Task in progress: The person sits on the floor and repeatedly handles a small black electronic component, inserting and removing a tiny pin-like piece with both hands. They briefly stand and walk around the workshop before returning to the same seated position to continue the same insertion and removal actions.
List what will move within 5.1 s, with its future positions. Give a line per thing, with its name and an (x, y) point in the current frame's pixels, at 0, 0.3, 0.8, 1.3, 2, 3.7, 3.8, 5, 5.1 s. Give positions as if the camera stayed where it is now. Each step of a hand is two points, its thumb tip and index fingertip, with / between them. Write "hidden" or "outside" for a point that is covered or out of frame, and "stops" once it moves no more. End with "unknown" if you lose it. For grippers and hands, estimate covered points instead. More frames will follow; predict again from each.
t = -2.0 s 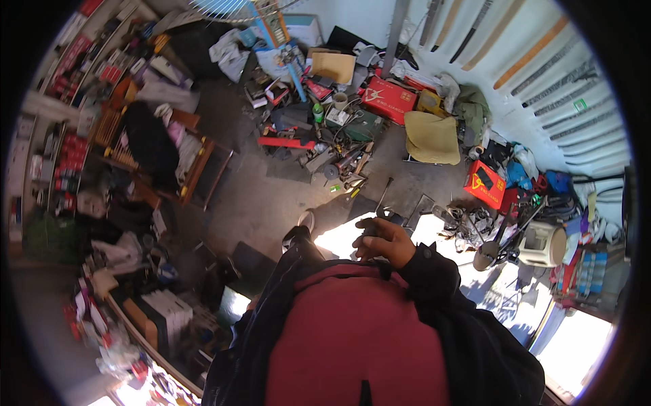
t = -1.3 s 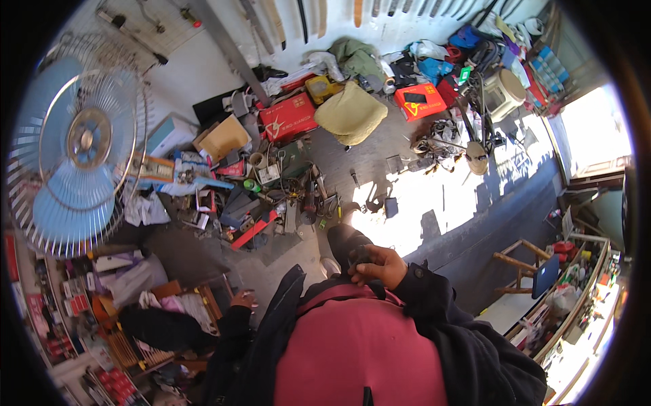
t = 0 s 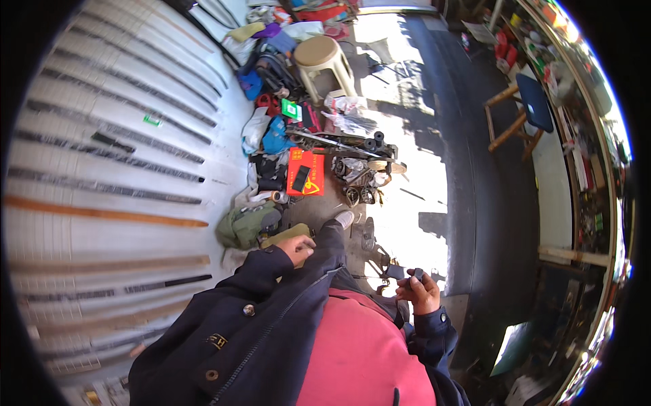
small black plug housing: (416, 275) (397, 270) (409, 271) (401, 281) (363, 284) (349, 259) stops
left hand: (310, 253)/(311, 247) (329, 240)/(336, 235) (344, 260)/(347, 261) (326, 279)/(330, 283) (330, 270)/(337, 272) (344, 260)/(354, 260) stops
right hand: (415, 279)/(410, 272) (394, 269)/(392, 266) (407, 269)/(407, 267) (401, 280)/(403, 278) (361, 282)/(366, 277) (349, 266)/(352, 261) stops

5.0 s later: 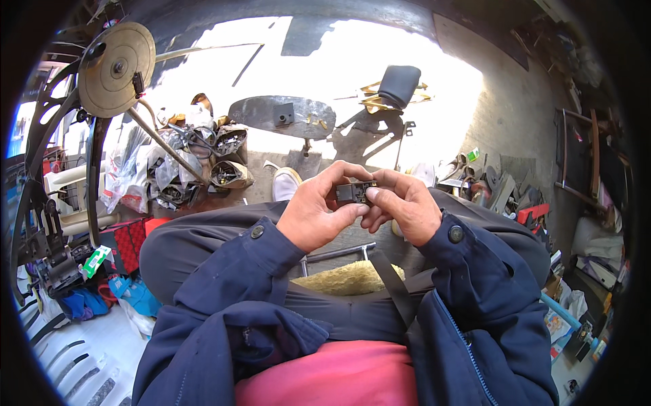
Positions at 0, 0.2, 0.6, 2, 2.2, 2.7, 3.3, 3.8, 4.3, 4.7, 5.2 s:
left hand: (362, 207)/(368, 176) (358, 204)/(368, 178) (353, 204)/(363, 182) (351, 202)/(365, 181) stops

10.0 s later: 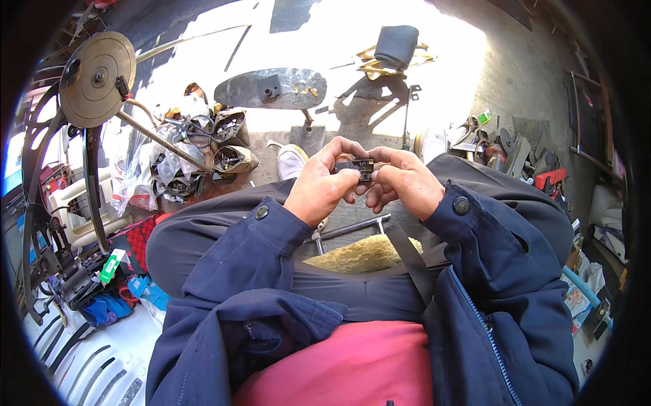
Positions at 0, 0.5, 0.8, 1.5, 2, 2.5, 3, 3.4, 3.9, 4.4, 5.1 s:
small black plug housing: (356, 168) (359, 168) (357, 168) (356, 170) (355, 171) (355, 169) (360, 175) (368, 180) (371, 180) stops
left hand: (358, 174)/(365, 157) (354, 169)/(361, 155) (357, 172)/(363, 156) (357, 174)/(365, 157) (359, 178)/(367, 159) (357, 176)/(364, 158) (360, 180)/(367, 165) (368, 185)/(374, 172) (373, 187)/(377, 171) stops
right hand: (377, 174)/(359, 163) (378, 167)/(358, 165) (378, 168)/(359, 163) (376, 167)/(360, 165) (373, 171)/(359, 164) (379, 171)/(367, 157) (384, 192)/(380, 171) (390, 195)/(387, 180) (396, 192)/(392, 180) (398, 175)/(391, 172) (396, 177)/(385, 175)

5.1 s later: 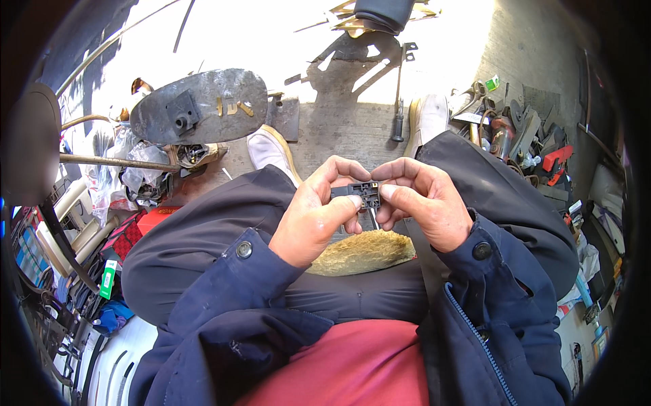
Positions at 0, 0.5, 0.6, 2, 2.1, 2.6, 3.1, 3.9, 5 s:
small black plug housing: (357, 193) (356, 193) (356, 193) (341, 186) (341, 186) (337, 183) (334, 179) (331, 175) (318, 174)
left hand: (358, 202)/(366, 178) (360, 203)/(364, 178) (358, 203)/(363, 179) (347, 193)/(351, 169) (347, 193)/(351, 169) (342, 188)/(348, 167) (337, 184)/(342, 163) (325, 182)/(338, 159) (327, 181)/(334, 159)
right hand: (387, 187)/(373, 177) (382, 190)/(371, 180) (380, 191)/(369, 181) (373, 202)/(369, 189) (373, 202)/(370, 190) (368, 197)/(365, 186) (360, 192)/(360, 181) (358, 187)/(357, 176) (353, 186)/(348, 172)

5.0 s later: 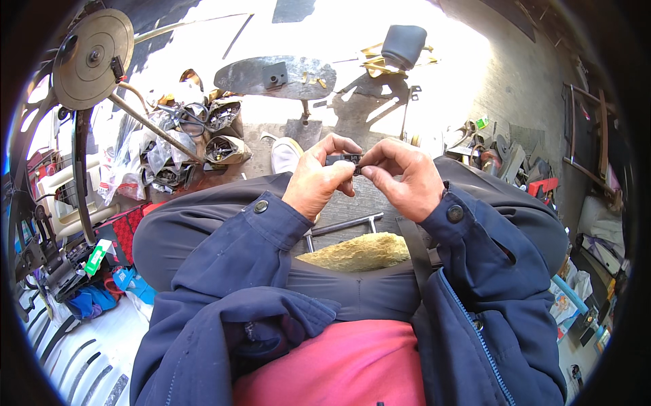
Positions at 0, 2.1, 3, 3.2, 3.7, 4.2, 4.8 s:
tiny brass pin: (321, 83) (321, 83) (324, 79) (331, 75) (352, 104) (362, 148) (367, 150)
left hand: (351, 166)/(357, 153) (342, 168)/(341, 159) (335, 166)/(339, 157) (335, 166)/(339, 157) (340, 163)/(342, 153) (347, 161)/(352, 150) (350, 163)/(358, 149)
right hand: (370, 173)/(368, 163) (350, 166)/(353, 159) (337, 78)/(347, 74) (339, 76)/(346, 73) (364, 106)/(359, 104) (370, 149)/(367, 149) (374, 152)/(372, 150)

